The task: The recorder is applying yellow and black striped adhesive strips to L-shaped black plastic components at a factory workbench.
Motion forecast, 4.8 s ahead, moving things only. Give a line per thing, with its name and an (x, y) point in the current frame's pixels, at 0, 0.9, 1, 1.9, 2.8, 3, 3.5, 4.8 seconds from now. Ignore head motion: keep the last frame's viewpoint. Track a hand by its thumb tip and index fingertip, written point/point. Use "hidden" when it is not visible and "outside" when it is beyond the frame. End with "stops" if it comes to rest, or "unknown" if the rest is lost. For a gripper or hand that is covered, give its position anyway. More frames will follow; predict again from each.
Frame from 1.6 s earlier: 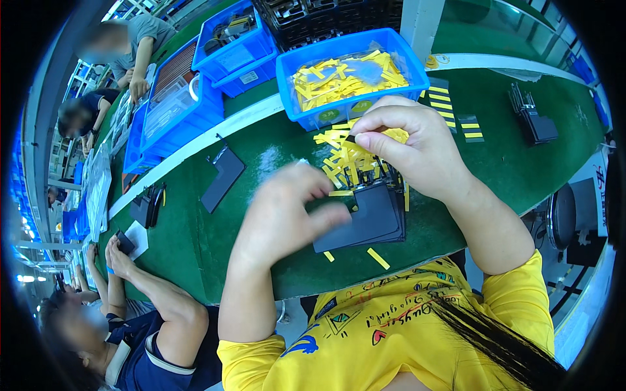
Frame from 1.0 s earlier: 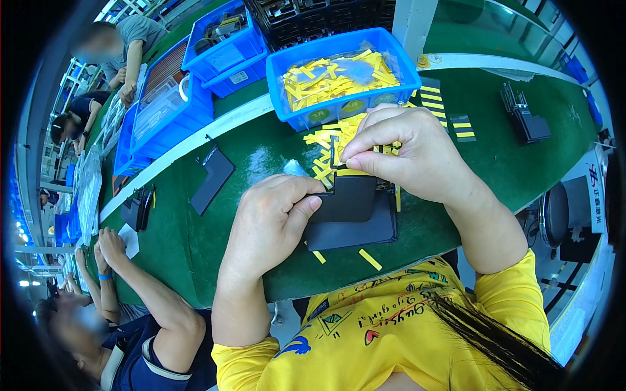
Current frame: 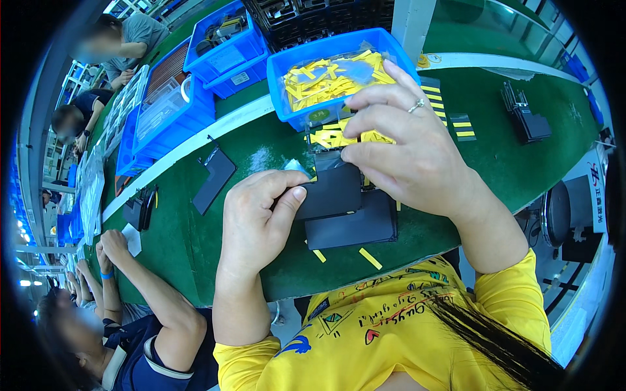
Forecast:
L-shaped black plastic component: (333, 193) (333, 193) (331, 184) (314, 171) (305, 207) (306, 204) (308, 204) (215, 177)
small clear adhesive backing sheet: (331, 160) hidden hidden hidden hidden hidden hidden (291, 167)
left hand: (303, 190)/(302, 184) (305, 192)/(305, 183) (301, 188)/(301, 180) (289, 177)/(287, 170) (276, 163)/(270, 148) (280, 164)/(275, 153) (277, 167)/(280, 160) (288, 172)/(288, 162)
right hand: (365, 153)/(357, 151) (352, 167)/(354, 168) (358, 148)/(360, 147) (362, 148)/(367, 144) (334, 208)/(336, 204) (334, 206)/(336, 201) (334, 205)/(336, 201) (388, 103)/(387, 101)

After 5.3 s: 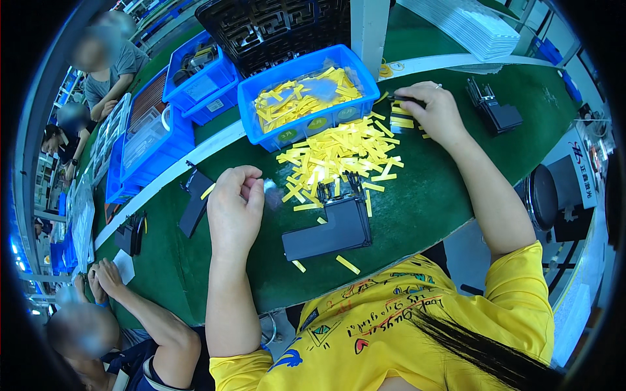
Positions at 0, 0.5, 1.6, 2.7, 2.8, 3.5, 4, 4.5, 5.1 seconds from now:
L-shaped black plastic component: (335, 232) (335, 232) (336, 228) (314, 206) (315, 206) (305, 199) (297, 202) (298, 194) (300, 194)
yellow and black striped adhesive sheet: (402, 115) (306, 166) (324, 142) (332, 164) (333, 172) (348, 163) (333, 208) (346, 140) (331, 148)
left hand: (257, 183)/(255, 174) (297, 191)/(287, 174) (325, 250)/(313, 223) (293, 209)/(293, 202) (294, 210)/(293, 202) (283, 204)/(283, 198) (280, 203)/(281, 194) (273, 199)/(274, 193) (279, 203)/(279, 196)
right hand: (406, 104)/(401, 93) (311, 162)/(304, 143) (314, 156)/(312, 144) (332, 174)/(322, 160) (333, 178)/(320, 161) (333, 160)/(329, 150) (333, 188)/(326, 180) (332, 146)/(330, 138) (327, 157)/(329, 142)

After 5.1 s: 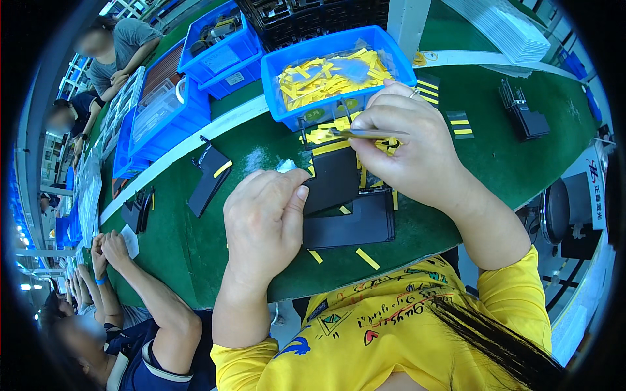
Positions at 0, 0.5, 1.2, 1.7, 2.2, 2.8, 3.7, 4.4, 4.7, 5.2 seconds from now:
L-shaped black plastic component: (328, 182) (317, 170) (302, 200) (302, 197) (224, 155) (206, 176) stops
L-shaped black plastic component: (357, 225) (357, 225) (357, 225) (357, 225) (357, 225) (357, 225) (342, 198) (343, 203) (343, 205) (337, 196)
yellow and black striped adhesive sheet: (372, 135) (372, 119) (345, 189) (340, 192) (356, 145) (338, 155) (367, 155) (360, 160) (362, 163) (347, 179)
left hand: (302, 189)/(302, 181) (290, 176)/(290, 167) (274, 164)/(268, 150) (275, 165)/(276, 158) (214, 157)/(215, 157) (311, 175)/(302, 153) (318, 198)/(319, 190) unknown
right hand: (358, 143)/(362, 127) (349, 143)/(349, 116) (336, 206)/(341, 196) (334, 203)/(344, 198) (336, 165)/(335, 150) (331, 170)/(333, 158) (353, 158)/(343, 145) (352, 162)/(339, 149) (349, 166)/(344, 153) (368, 154)/(351, 149)

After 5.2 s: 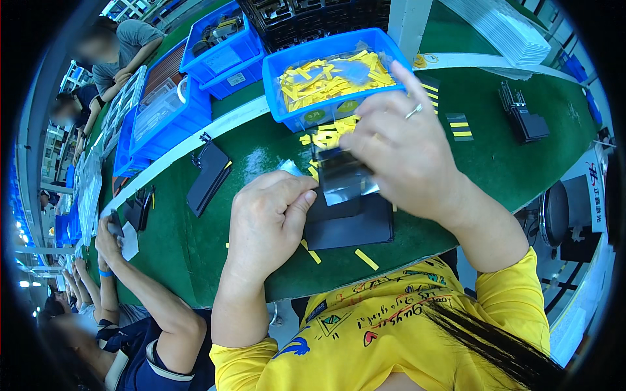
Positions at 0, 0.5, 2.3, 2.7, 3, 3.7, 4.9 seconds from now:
L-shaped black plastic component: (337, 195) (326, 197) (326, 178) (312, 164) (314, 175) (306, 187) (206, 175)
yellow and black striped adhesive sheet: (347, 179) (348, 187) (354, 132) (366, 104) (340, 172) (341, 184) (345, 155)
left hand: (307, 193)/(308, 186) (304, 190)/(306, 180) (301, 181)/(300, 175) (290, 174)/(287, 166) (283, 163)/(272, 139) (272, 161)/(271, 154) (289, 169)/(281, 150)
right hand: (368, 155)/(351, 149) (360, 167)/(354, 170) (357, 139)/(358, 128) (358, 127)/(361, 115) (333, 189)/(328, 177) (333, 196)/(330, 188) (330, 173)/(332, 164)

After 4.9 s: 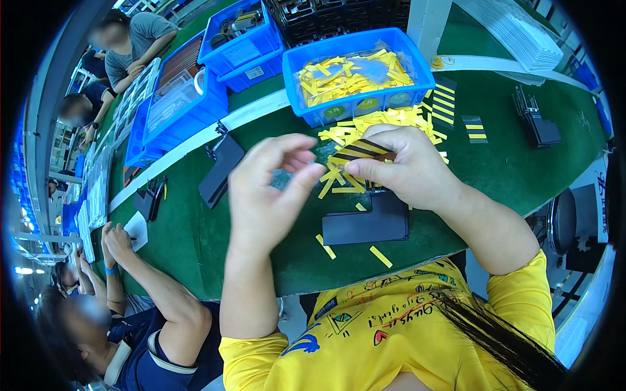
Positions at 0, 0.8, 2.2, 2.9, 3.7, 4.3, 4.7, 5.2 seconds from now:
L-shaped black plastic component: (374, 223) (376, 209) (353, 188) (350, 188) (345, 177) (339, 173) (337, 168) (329, 184)
yellow and black striped adhesive sheet: (364, 152) (385, 139) (365, 165) (390, 167) (376, 127) (392, 165) (363, 161) (365, 180)
left hand: (308, 164)/(301, 143) (360, 224)/(355, 199) (324, 188)/(325, 181) (322, 188)/(325, 180) (315, 180)/(317, 173) (314, 177)/(316, 168) (304, 158)/(298, 139) (291, 159)/(286, 148)
right hand: (349, 169)/(351, 161) (372, 145)/(367, 133) (382, 158)/(369, 153) (389, 152)/(383, 147) (381, 139)/(384, 129) (374, 163)/(383, 158) (352, 179)/(349, 170) (354, 192)/(350, 186)

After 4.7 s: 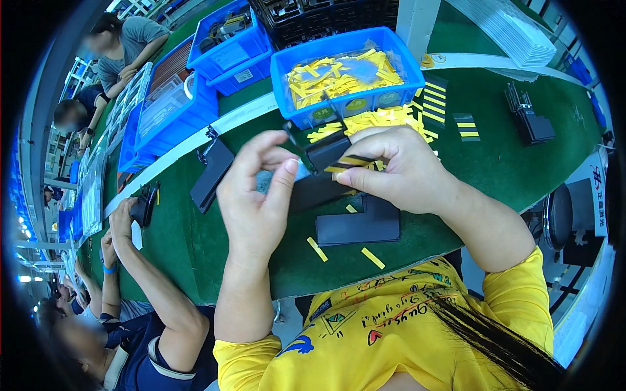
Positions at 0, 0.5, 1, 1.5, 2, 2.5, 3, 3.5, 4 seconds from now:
L-shaped black plastic component: (325, 171) (318, 187) (319, 180) (218, 163) (213, 170) stops
L-shaped black plastic component: (366, 225) (366, 225) (366, 225) (366, 225) (366, 225) (370, 210) (348, 195) (351, 196) (339, 191)
yellow and black striped adhesive sheet: (352, 162) (355, 182) (350, 176) (355, 148) (354, 137) (351, 144) (355, 151) (360, 152) (342, 160)
left hand: (293, 161)/(286, 142) (280, 162)/(275, 151) (297, 163)/(293, 154) (206, 158)/(200, 151) (305, 171)/(298, 150) (355, 227)/(350, 203) (321, 192)/(323, 185) (323, 194)/(325, 187) (308, 187)/(309, 182)
right hand: (341, 181)/(339, 172) (344, 194)/(340, 188) (343, 186)/(339, 178) (344, 168)/(344, 154) (349, 150)/(348, 138) (361, 143)/(354, 134) (362, 155)/(357, 145) (359, 159)/(358, 149) (367, 155)/(358, 152)

